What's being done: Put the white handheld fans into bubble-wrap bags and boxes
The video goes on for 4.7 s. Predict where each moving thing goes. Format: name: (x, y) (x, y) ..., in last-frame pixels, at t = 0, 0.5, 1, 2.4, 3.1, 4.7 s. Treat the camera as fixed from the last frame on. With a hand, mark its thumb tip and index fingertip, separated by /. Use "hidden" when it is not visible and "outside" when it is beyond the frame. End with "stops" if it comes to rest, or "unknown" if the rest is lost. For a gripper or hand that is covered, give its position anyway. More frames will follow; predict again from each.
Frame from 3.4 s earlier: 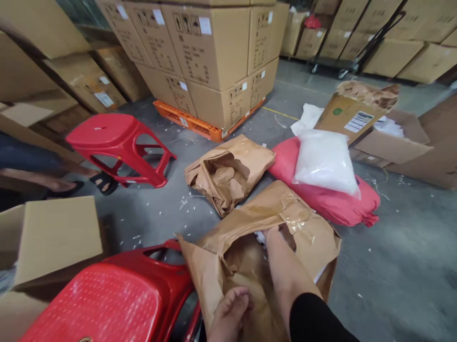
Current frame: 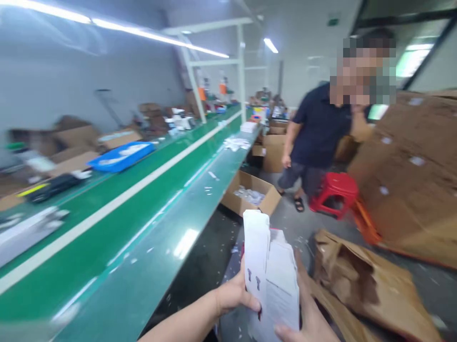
stack of flat white boxes: (271, 280) (68, 251) (62, 246) (124, 234) (144, 230) hidden
left hand: (260, 308)/(266, 265) (139, 262)/(140, 266) (131, 264)/(138, 267) (154, 247)/(145, 256) (144, 250)/(141, 261) unknown
right hand: (281, 325)/(282, 264) (158, 248)/(147, 231) (153, 242)/(149, 229) (162, 222)/(166, 216) (204, 176)/(205, 174) outside

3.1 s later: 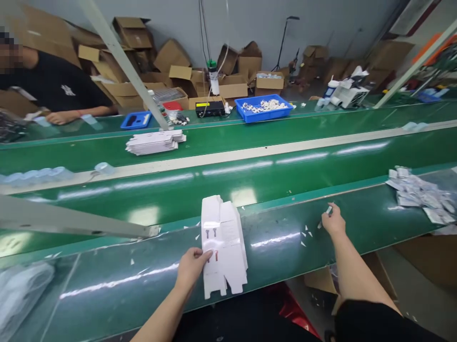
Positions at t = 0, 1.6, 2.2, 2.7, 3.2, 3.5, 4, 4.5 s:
left hand: (211, 250)/(203, 254) outside outside outside outside outside outside outside
right hand: (322, 214)/(325, 208) outside outside outside outside outside outside outside

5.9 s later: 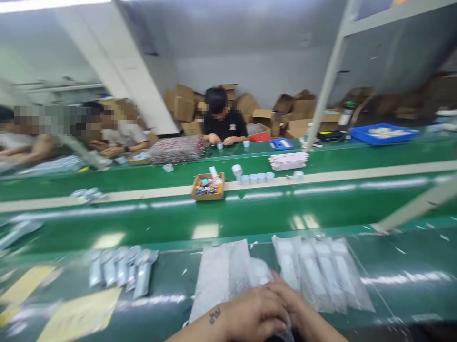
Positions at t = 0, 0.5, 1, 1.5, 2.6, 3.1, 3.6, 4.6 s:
white handheld fan: (263, 280) (282, 268) (289, 266) stops
white handheld fan: (144, 271) (189, 270) (247, 270) (274, 319) (289, 327) (271, 283) (277, 261) (279, 268)
white handheld fan: (132, 268) (132, 268) (132, 268) (132, 268) (132, 268) (132, 268) (132, 268) (262, 299)
bubble-wrap bag: (261, 277) (284, 272) (290, 268) stops
bubble-wrap bag: (238, 266) (238, 266) (234, 271) (249, 263) (291, 316) (272, 286) (280, 265) (279, 271)
right hand: (263, 282)/(261, 268) (282, 269)/(286, 250) (242, 260)/(244, 263) (271, 308)/(267, 292) (303, 333)/outside unknown

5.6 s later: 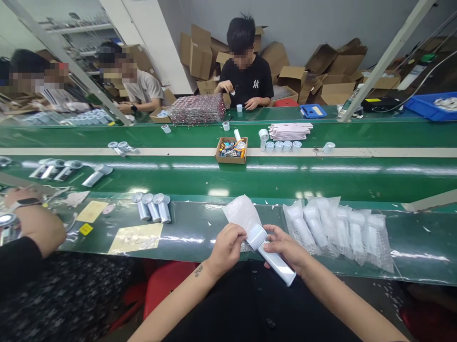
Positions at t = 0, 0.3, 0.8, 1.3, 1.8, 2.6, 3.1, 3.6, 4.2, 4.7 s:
white handheld fan: (271, 255) (280, 257) (294, 263) (308, 269) (272, 235) (288, 222) stops
white handheld fan: (163, 208) (163, 208) (163, 208) (163, 208) (163, 208) (261, 224) (267, 254) (268, 248) (265, 247) (272, 252)
bubble-wrap bag: (243, 215) (255, 204) (267, 215) (303, 267) (274, 245) (288, 224) stops
bubble-wrap bag: hidden hidden (240, 220) (240, 220) (240, 220) (239, 215) (250, 217) (246, 217) (260, 205) (268, 223)
left hand: (243, 237)/(246, 241) (252, 233)/(257, 237) (264, 238)/(265, 243) (284, 254)/(279, 255) (227, 228)/(229, 229) (247, 242)/(244, 241) (249, 225)/(253, 228) (256, 229)/(254, 231) (252, 231)/(254, 232) (263, 237)/(263, 244)

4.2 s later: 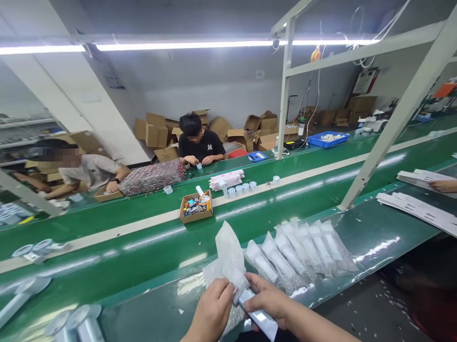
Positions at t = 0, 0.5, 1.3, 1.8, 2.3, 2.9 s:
white handheld fan: (253, 306) (260, 308) (254, 283) (253, 271) (256, 268) (256, 268)
white handheld fan: (87, 325) (87, 325) (87, 325) (80, 333) (228, 283) (246, 296)
bubble-wrap bag: (231, 255) (244, 273) (257, 289) (256, 275) (257, 271) (257, 271)
bubble-wrap bag: (212, 274) (212, 274) (212, 274) (212, 274) (208, 286) (222, 268)
left hand: (228, 290)/(233, 291) (243, 292)/(245, 301) (228, 302)/(232, 307) (101, 334)/outside (235, 331)/(231, 326) (223, 289)/(225, 294)
right hand: (248, 311)/(240, 275) (253, 288)/(259, 293) (251, 286)/(253, 261) (254, 280)/(253, 265) (224, 271)/(232, 269) (242, 297)/(241, 292)

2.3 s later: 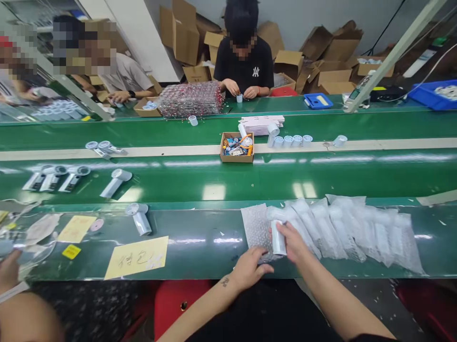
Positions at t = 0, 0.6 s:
white handheld fan: (278, 235) (310, 261)
bubble-wrap bag: (256, 230) (278, 223)
left hand: (276, 269)/(270, 262) (271, 237)/(270, 240)
right hand: (272, 222)/(275, 219) (297, 255)/(287, 245)

